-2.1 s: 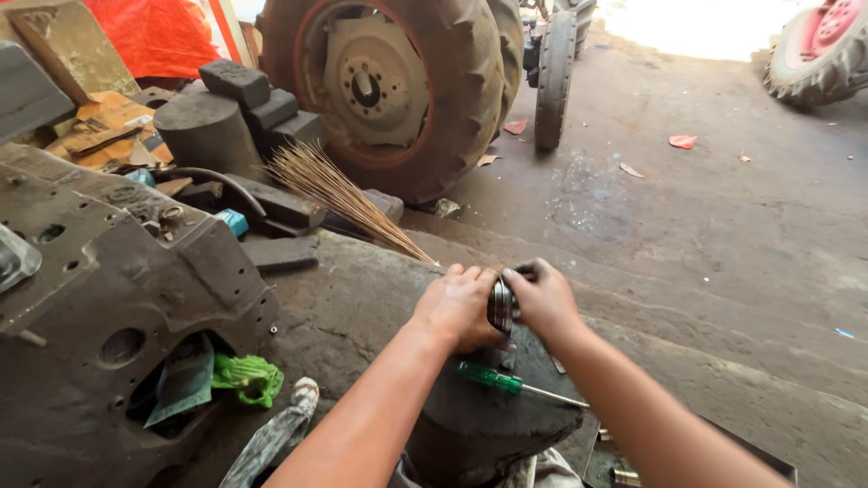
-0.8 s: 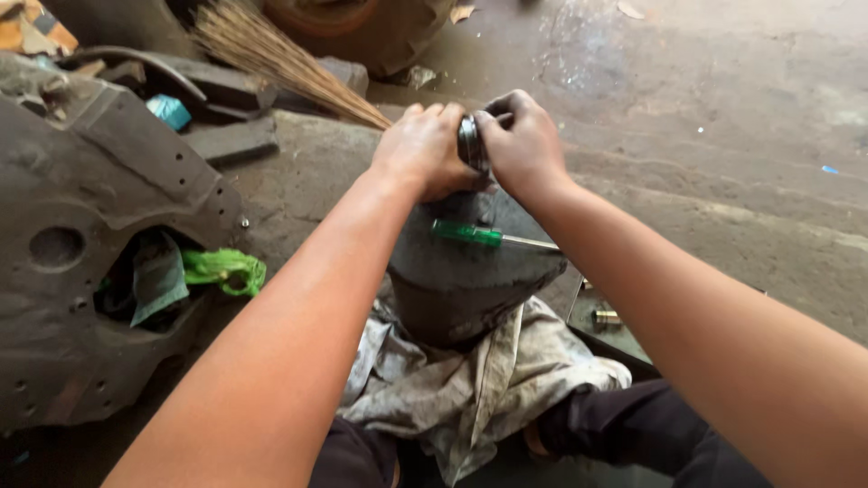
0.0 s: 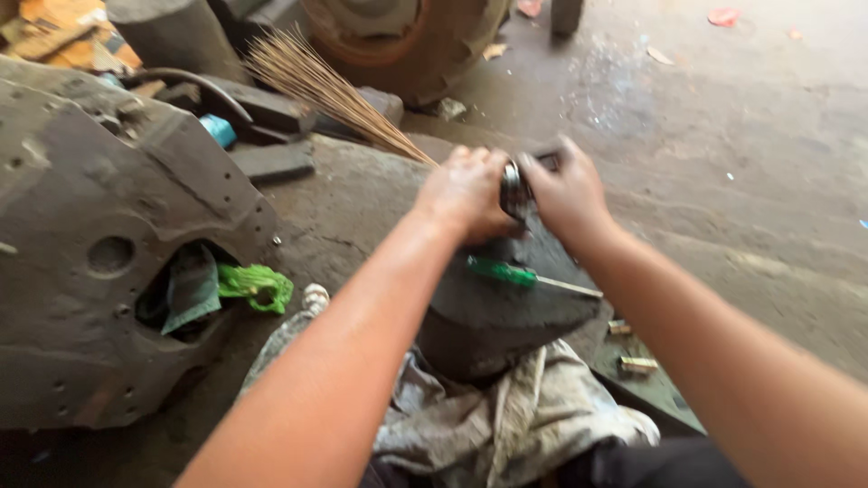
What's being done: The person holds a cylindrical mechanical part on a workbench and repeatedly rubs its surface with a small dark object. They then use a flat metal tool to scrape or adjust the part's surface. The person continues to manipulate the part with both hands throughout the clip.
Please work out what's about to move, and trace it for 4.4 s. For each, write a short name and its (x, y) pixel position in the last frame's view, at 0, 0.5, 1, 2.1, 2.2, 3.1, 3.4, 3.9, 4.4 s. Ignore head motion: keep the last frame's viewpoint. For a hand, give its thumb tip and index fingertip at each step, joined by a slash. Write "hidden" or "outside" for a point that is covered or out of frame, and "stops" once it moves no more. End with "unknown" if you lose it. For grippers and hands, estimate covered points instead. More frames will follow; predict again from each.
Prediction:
grooved metal piston: (511, 190) (512, 197) (514, 196) (514, 188) (515, 193) (512, 202) (513, 205) (515, 200) (526, 204)
small dark abrasive piece: (545, 163) (549, 180) (542, 160) (543, 161) (545, 157) (549, 185) (544, 173) (551, 191) (556, 173)
left hand: (522, 237)/(498, 168) (523, 241)/(502, 172) (524, 242)/(507, 172) (530, 233)/(502, 170) (530, 237)/(506, 169) (524, 248)/(506, 179) (526, 244)/(509, 172) (533, 238)/(506, 178) (532, 249)/(516, 182)
right hand: (517, 143)/(528, 146) (524, 170)/(530, 173) (525, 172)/(532, 176) (526, 163)/(538, 167) (525, 163)/(537, 168) (528, 171)/(531, 178) (526, 181)/(528, 184) (538, 175)/(543, 176) (536, 178)/(538, 184)

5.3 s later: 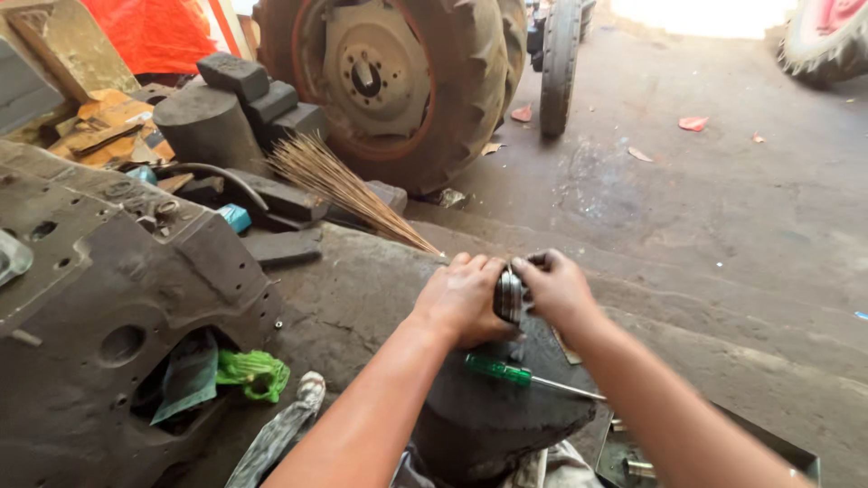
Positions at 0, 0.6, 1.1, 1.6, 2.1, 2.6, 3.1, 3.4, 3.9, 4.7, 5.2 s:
small dark abrasive piece: (536, 263) (535, 274) (533, 260) (539, 287) (540, 289) (532, 266) (531, 265) (529, 265) (529, 263) (528, 239) (618, 264)
right hand: (519, 271)/(522, 278) (518, 270)/(522, 271) (515, 265)/(522, 270) (523, 275)/(531, 278) (522, 274)/(530, 279) (512, 265)/(524, 269) (512, 264)/(525, 269) (512, 265)/(525, 269) (510, 265)/(527, 268) (512, 244)/(528, 241) (603, 267)/(613, 274)

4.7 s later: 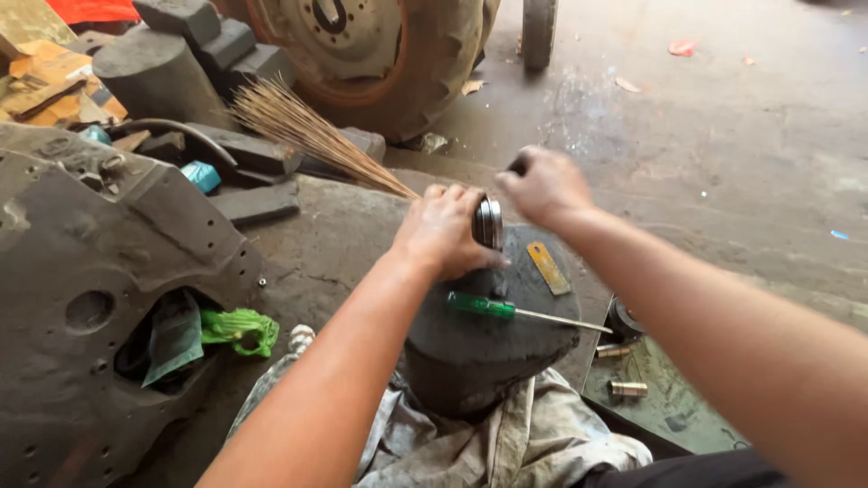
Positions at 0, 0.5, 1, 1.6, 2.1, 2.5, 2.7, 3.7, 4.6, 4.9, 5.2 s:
grooved metal piston: (487, 224) (483, 224) (477, 221) (473, 222) (475, 226) stops
small dark abrasive piece: (517, 167) (608, 188) (615, 201) (602, 222) (520, 195) (541, 197) (546, 198) (528, 199) (513, 206) (495, 199) (493, 209)
left hand: (503, 267)/(480, 189) (506, 264)/(477, 193) (500, 252)/(471, 191) (496, 253)/(470, 192) (484, 267)/(468, 192) (488, 276)/(472, 189) (485, 271)/(466, 192) (486, 273)/(465, 194) (478, 272)/(459, 191) (480, 274)/(458, 197) (482, 274)/(458, 204)
right hand: (500, 173)/(517, 170) (593, 192)/(602, 199) (603, 200)/(611, 209) (589, 223)/(596, 229) (512, 191)/(515, 195) (530, 190)/(534, 197) (536, 194)/(541, 200) (517, 195)/(523, 200) (501, 197)/(506, 202) (487, 191)/(491, 196) (485, 200)/(486, 206)

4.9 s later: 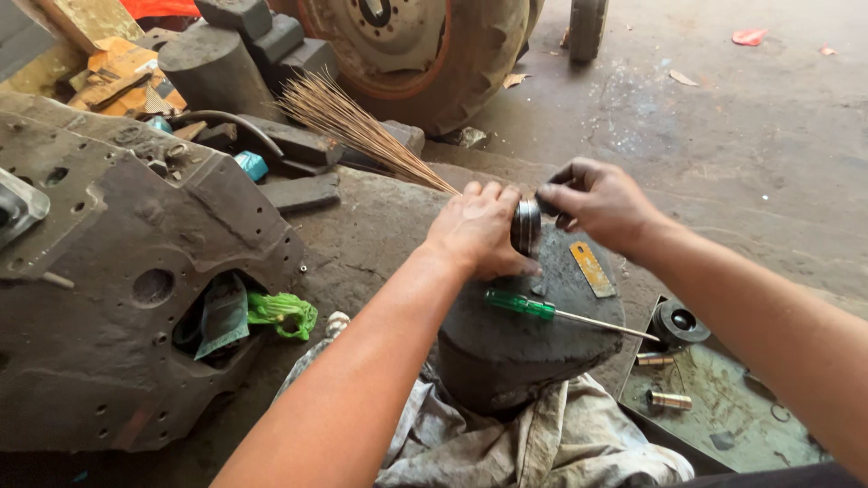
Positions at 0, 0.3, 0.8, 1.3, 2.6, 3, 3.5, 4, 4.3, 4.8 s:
small dark abrasive piece: (551, 198) (547, 209) (550, 193) (559, 203) (563, 216) (569, 214) (565, 193) (569, 221) (560, 190) (570, 219)
right hand: (543, 190)/(546, 195) (540, 199)/(540, 205) (536, 194)/(539, 201) (537, 200)/(551, 199) (545, 204)/(552, 207) (547, 206)/(555, 207) (543, 202)/(555, 202) (547, 208)/(556, 208) (542, 197)/(554, 199) (551, 196)/(561, 199)

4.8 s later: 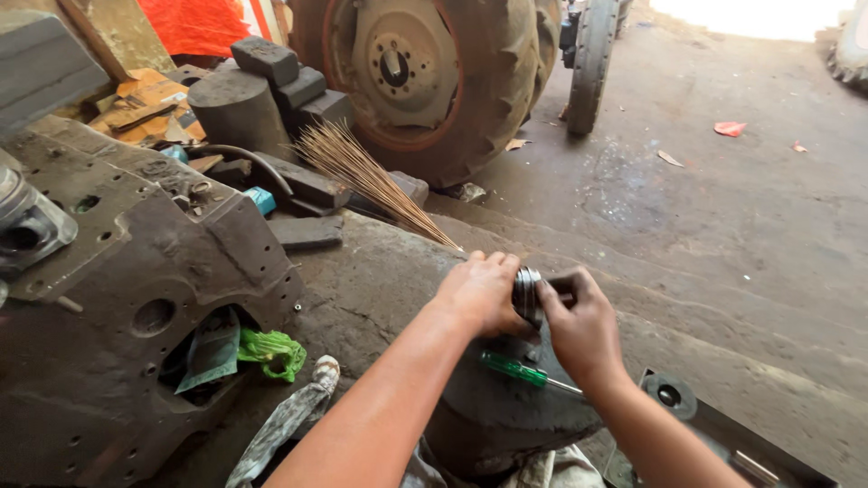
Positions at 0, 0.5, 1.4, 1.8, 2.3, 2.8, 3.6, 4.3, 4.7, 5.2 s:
small dark abrasive piece: (560, 289) (556, 270) (548, 262) (551, 279) (558, 284) (556, 280) (544, 271) (542, 281) (548, 287) (545, 267)
right hand: (544, 267)/(552, 269) (541, 268)/(549, 269) (536, 271)/(550, 270) (537, 277)/(548, 273) (542, 284)/(546, 280) (536, 275)/(548, 270) (529, 273)/(541, 268) (525, 269)/(536, 267) (531, 277)/(541, 277) (524, 265)/(541, 269)

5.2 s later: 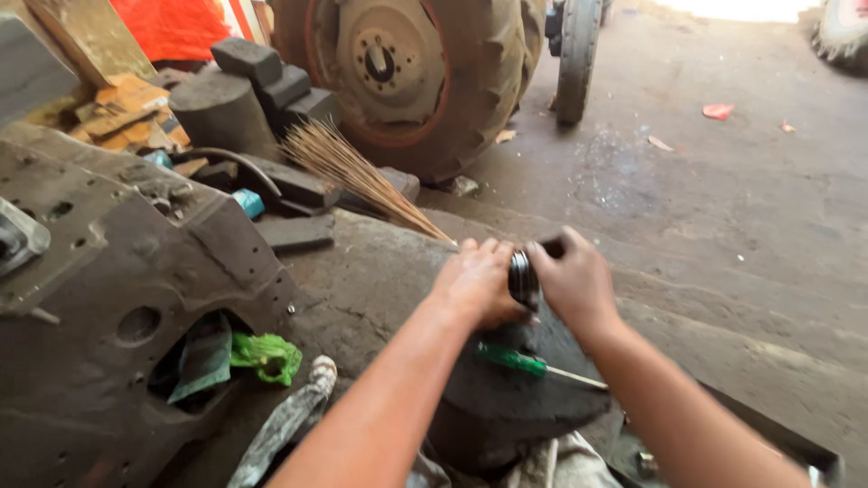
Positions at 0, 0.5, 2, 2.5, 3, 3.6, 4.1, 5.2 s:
small dark abrasive piece: (551, 248) (547, 242) (548, 254) (548, 246) (557, 275) (544, 244) (552, 254) (540, 244)

